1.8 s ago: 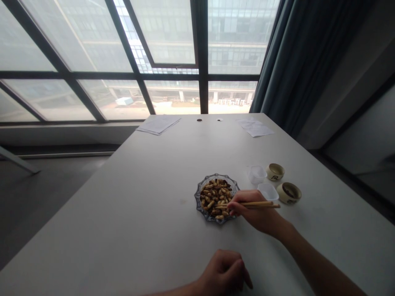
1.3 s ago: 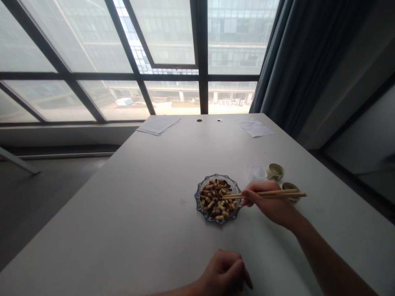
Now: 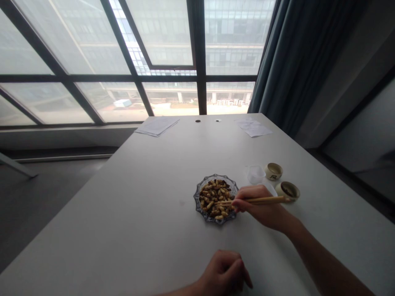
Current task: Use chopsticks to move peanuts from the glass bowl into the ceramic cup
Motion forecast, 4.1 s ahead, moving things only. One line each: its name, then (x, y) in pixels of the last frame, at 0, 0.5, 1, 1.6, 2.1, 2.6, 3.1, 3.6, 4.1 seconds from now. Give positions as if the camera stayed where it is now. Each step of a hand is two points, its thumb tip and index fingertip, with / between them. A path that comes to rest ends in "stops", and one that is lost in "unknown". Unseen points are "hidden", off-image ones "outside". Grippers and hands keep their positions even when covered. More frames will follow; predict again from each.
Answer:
pair of wooden chopsticks: (251, 201) (245, 205) (250, 200) (243, 203) (247, 200) (307, 176) (256, 193) (319, 175) (317, 172)
right hand: (232, 200)/(236, 211) (225, 204)/(230, 214) (231, 198)/(234, 209) (225, 203)/(229, 211) (228, 198)/(232, 207) (281, 167)/(279, 175) (235, 190)/(241, 202) (288, 166)/(288, 174) (293, 170)/(299, 176)

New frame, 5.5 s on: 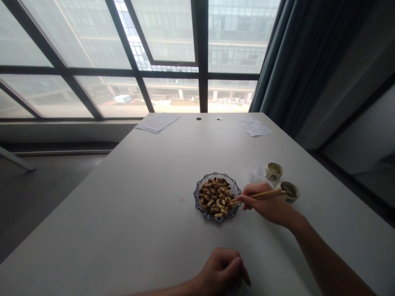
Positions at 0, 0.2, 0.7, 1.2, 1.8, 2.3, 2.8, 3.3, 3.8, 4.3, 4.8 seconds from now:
pair of wooden chopsticks: (258, 197) (257, 196) (259, 195) (256, 196) (259, 196) (255, 196) (321, 178) (319, 171) (310, 176) (249, 202) (245, 204)
left hand: (241, 255)/(249, 287) (240, 255)/(249, 287) (241, 256)/(250, 285) (240, 255)/(250, 286) (241, 256)/(251, 287) (241, 256)/(251, 287) (241, 255)/(250, 287) (241, 255)/(248, 286) (241, 255)/(250, 287) (242, 256)/(244, 291) (242, 255)/(242, 290)
right hand: (237, 196)/(243, 206) (236, 196)/(241, 207) (239, 194)/(243, 204) (235, 195)/(241, 207) (238, 195)/(243, 204) (237, 192)/(243, 204) (288, 172)/(292, 182) (296, 165)/(302, 171) (280, 165)/(282, 173) (228, 200)/(233, 211) (227, 200)/(229, 209)

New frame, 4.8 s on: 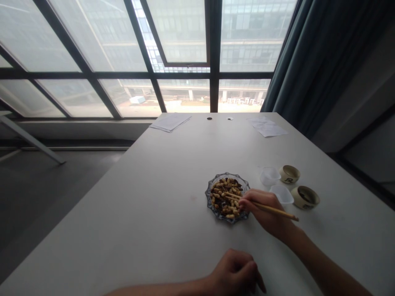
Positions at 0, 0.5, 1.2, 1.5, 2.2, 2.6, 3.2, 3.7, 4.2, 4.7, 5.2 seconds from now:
pair of wooden chopsticks: (259, 206) (261, 206) (257, 204) (258, 203) (355, 179) (355, 175) (260, 205) (256, 207) (318, 189) (337, 177) (337, 179)
left hand: (257, 259)/(255, 294) (256, 260)/(261, 295) (256, 260)/(261, 295) (256, 259)/(259, 295) (255, 259)/(260, 291) (255, 258)/(259, 292) (255, 258)/(261, 293) (256, 259)/(260, 295) (256, 260)/(263, 294) (253, 259)/(258, 291) (253, 258)/(260, 291)
right hand: (240, 201)/(242, 210) (241, 202)/(244, 212) (240, 199)/(243, 210) (239, 198)/(243, 211) (323, 172)/(327, 179) (320, 165)/(326, 174) (238, 200)/(241, 209) (235, 202)/(239, 213) (283, 177)/(285, 188) (310, 171)/(318, 177) (300, 168)/(301, 177)

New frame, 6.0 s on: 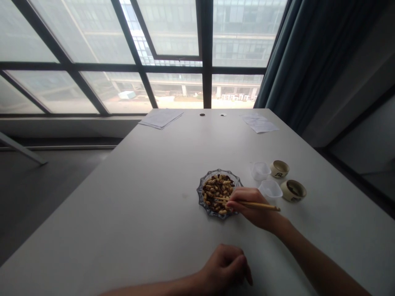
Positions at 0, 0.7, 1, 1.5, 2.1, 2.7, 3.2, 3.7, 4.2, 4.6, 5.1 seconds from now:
pair of wooden chopsticks: (247, 204) (247, 201) (247, 200) (257, 196) (325, 174) (336, 172) (250, 204) (249, 203) (250, 201) (247, 200) (246, 199)
right hand: (227, 203)/(233, 211) (228, 199)/(231, 208) (227, 201)/(231, 207) (238, 193)/(240, 202) (300, 169)/(304, 176) (300, 158)/(298, 165) (231, 203)/(232, 214) (229, 201)/(232, 212) (229, 199)/(231, 206) (228, 199)/(229, 205) (230, 195)/(232, 205)

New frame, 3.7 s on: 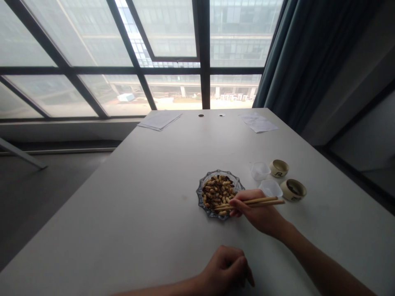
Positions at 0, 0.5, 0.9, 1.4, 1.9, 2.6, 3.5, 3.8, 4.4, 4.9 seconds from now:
pair of wooden chopsticks: (249, 204) (250, 201) (246, 201) (246, 200) (282, 187) (332, 168) (246, 204) (246, 203) (332, 173) (325, 170)
left hand: (246, 256)/(253, 288) (245, 256)/(253, 289) (245, 256)/(251, 288) (246, 256)/(250, 289) (245, 256)/(250, 287) (244, 255)/(247, 285) (245, 256)/(251, 291) (245, 256)/(252, 290) (244, 257)/(252, 290) outside/(273, 290)

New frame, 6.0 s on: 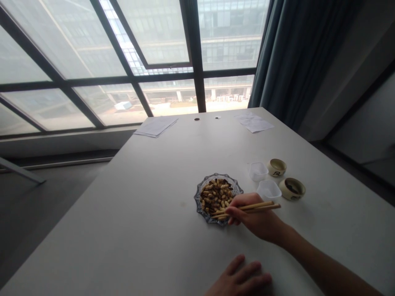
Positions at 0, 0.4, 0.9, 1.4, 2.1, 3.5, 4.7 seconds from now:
left hand: outside/(273, 293) outside outside/(272, 295) outside/(268, 289) outside stops

